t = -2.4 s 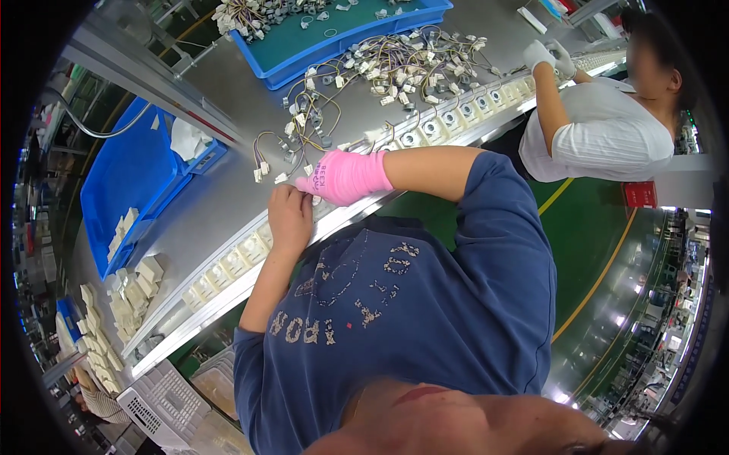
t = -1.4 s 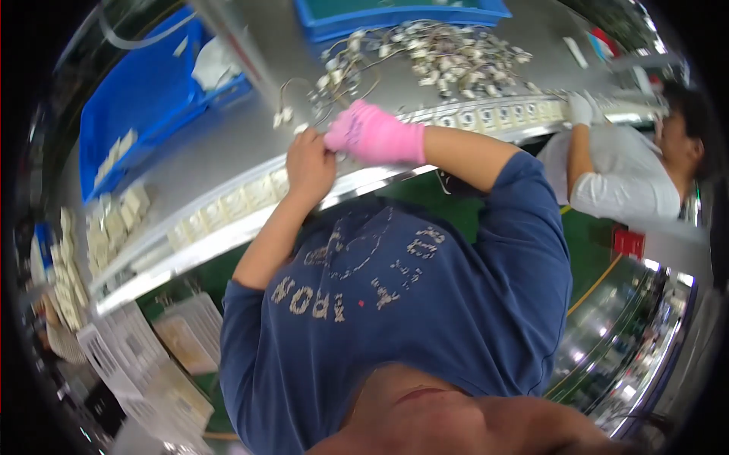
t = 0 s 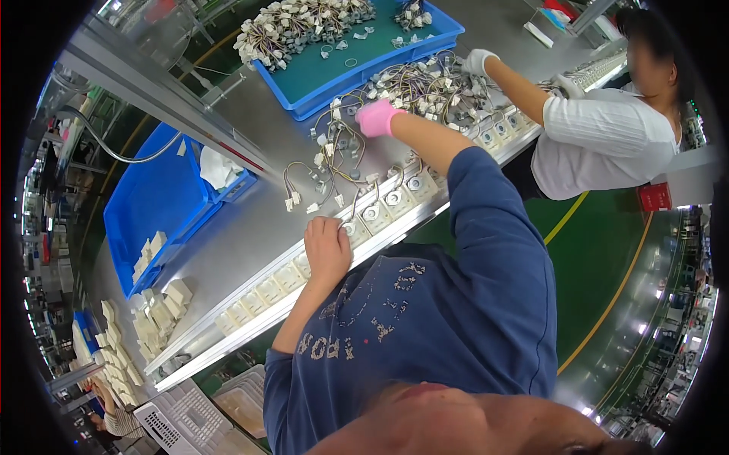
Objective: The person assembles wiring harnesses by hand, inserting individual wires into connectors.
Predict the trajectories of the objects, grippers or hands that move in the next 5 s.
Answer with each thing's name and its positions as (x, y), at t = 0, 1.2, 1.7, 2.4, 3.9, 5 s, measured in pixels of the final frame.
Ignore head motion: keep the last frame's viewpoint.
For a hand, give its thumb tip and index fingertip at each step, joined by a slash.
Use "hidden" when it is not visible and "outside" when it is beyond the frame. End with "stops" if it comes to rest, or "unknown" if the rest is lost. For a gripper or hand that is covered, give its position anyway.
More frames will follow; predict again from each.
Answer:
wire harness with white connector and gray ring: (355, 114) (287, 192) (305, 217) (315, 231) (318, 224) (326, 229)
left hand: (342, 231)/(339, 224) (281, 198)/(292, 214) (319, 240)/(315, 238) (318, 245)/(311, 238) (320, 239)/(315, 237) (326, 240)/(323, 234)
right hand: (366, 126)/(368, 122) (300, 213)/(305, 197) (332, 244)/(327, 232) (332, 251)/(333, 243) (341, 230)/(331, 220) (337, 228)/(334, 222)

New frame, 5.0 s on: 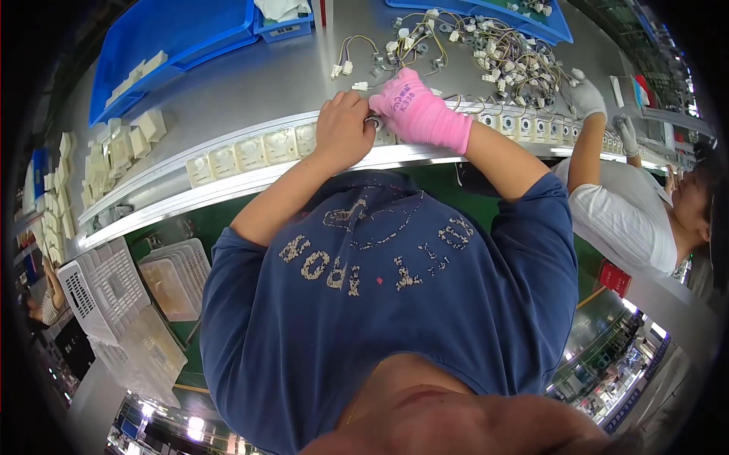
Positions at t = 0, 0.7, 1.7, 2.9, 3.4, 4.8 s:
wire harness with white connector and gray ring: hidden (388, 53) (338, 56) (341, 107) (332, 119) (344, 120)
left hand: (368, 121)/(368, 115) (365, 121)/(363, 116) (319, 60)/(331, 66) (325, 126)/(328, 115) (327, 123)/(323, 118) (335, 120)/(333, 115)
right hand: (386, 117)/(385, 110) (383, 77)/(382, 69) (340, 82)/(342, 51) (342, 139)/(340, 125) (352, 125)/(345, 115) (356, 122)/(356, 117)

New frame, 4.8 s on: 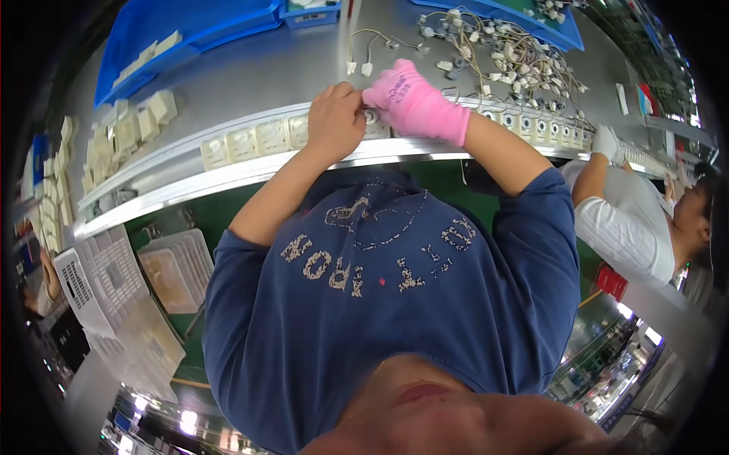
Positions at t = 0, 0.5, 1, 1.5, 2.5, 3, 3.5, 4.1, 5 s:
wire harness with white connector and gray ring: (370, 110) (377, 91) (389, 97) stops
wire harness with white connector and gray ring: hidden hidden (425, 48) (374, 65) (309, 112) (313, 112) (323, 103) (329, 111) (327, 112)
left hand: (360, 111)/(358, 105) (368, 116)/(364, 108) (362, 108)/(359, 108) (377, 66)/(381, 87) (333, 119)/(331, 111) (329, 122)/(329, 113) (329, 122)/(330, 118) (328, 118)/(324, 110) (329, 117)/(324, 111)
right hand: (382, 113)/(381, 109) (381, 97)/(385, 91) (431, 53)/(426, 48) (388, 70)/(371, 26) (348, 132)/(343, 111) (339, 134)/(341, 123) (337, 116)/(319, 97) (356, 129)/(346, 115) (352, 125)/(346, 115)

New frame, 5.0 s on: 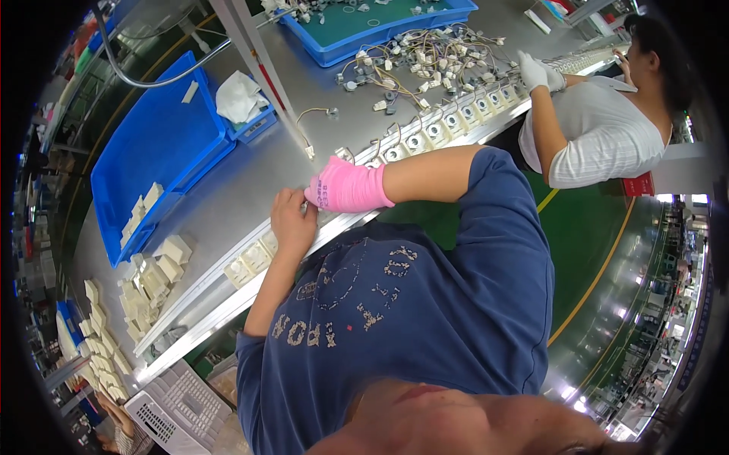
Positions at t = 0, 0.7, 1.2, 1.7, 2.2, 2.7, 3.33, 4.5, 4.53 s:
wire harness with white connector and gray ring: (310, 198) (308, 181) (320, 190) (327, 175) stops
wire harness with white connector and gray ring: (306, 111) (306, 111) (306, 111) (305, 136) (270, 118) (244, 133) (253, 177) (282, 204) (281, 208)
left hand: (313, 201)/(307, 198) (317, 198)/(310, 197) (321, 201)/(316, 195) (315, 206)/(310, 199) (289, 198)/(278, 176) (244, 171)/(254, 184) (246, 168)/(265, 157) (282, 225)/(278, 213) (282, 226)/(278, 213)
right hand: (335, 198)/(326, 193) (326, 191)/(325, 190) (339, 187)/(332, 181) (317, 148)/(310, 139) (284, 128)/(281, 122) (256, 97)/(253, 96) (268, 192)/(270, 179) (296, 232)/(290, 220) (297, 231)/(292, 220)

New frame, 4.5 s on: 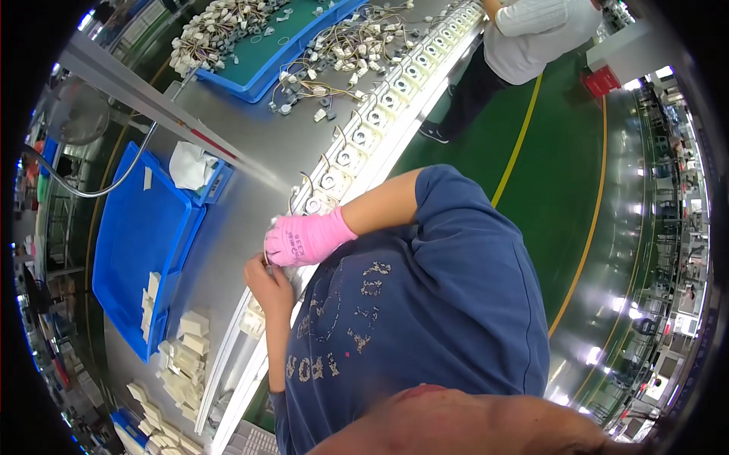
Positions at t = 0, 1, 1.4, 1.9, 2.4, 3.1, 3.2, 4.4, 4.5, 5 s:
wire harness with white connector and gray ring: (267, 250) (267, 255) (267, 257) (271, 254) (271, 253) (282, 241) (283, 239) (274, 230) stops
wire harness with white connector and gray ring: hidden hidden hidden hidden hidden hidden hidden (307, 76) (311, 69) (235, 88)
left hand: (275, 265)/(267, 256) (273, 259)/(268, 257) (272, 257)/(268, 257) (273, 255)/(269, 255) (281, 252)/(273, 250) (287, 250)/(280, 244) (288, 253)/(280, 247) (217, 298)/(215, 306) (219, 294)/(217, 302) (218, 278)/(213, 275)
right hand: (290, 265)/(280, 257) (277, 249)/(266, 248) (290, 251)/(281, 244) (288, 251)/(285, 237) (284, 244)/(280, 245) (291, 232)/(285, 224) (291, 233)/(284, 224) (312, 91)/(315, 88) (316, 87)/(320, 84) (247, 91)/(234, 93)

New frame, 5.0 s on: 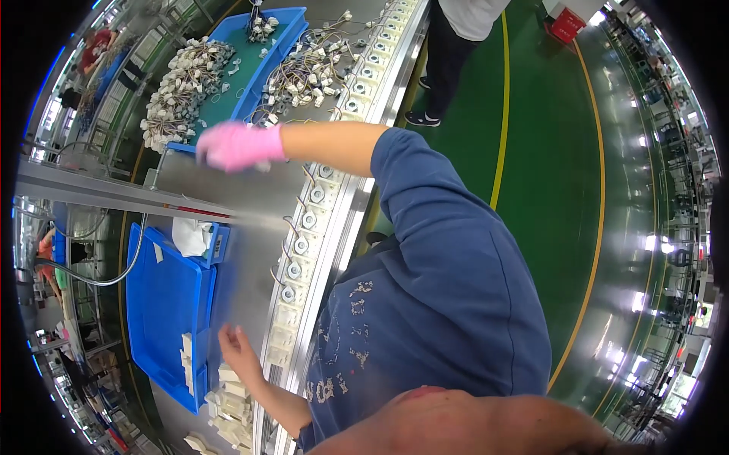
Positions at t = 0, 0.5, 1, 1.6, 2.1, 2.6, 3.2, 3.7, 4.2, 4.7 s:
wire harness with white connector and gray ring: (205, 159) (210, 289) (219, 312) (257, 306) (276, 303) (280, 308) (279, 307) (282, 299) stops
left hand: (240, 328)/(236, 326) (227, 307)/(243, 306) (219, 298)/(234, 283) (277, 314)/(273, 314) (286, 314)/(278, 310) (287, 312)/(280, 309) (287, 307)/(279, 303) stops
right hand: (216, 159)/(206, 163) (213, 261)/(203, 255) (249, 306)/(248, 295) (287, 310)/(276, 304) (302, 307)/(293, 304) (301, 310)/(293, 305) (281, 304)/(264, 306) (288, 292)/(281, 285) stops

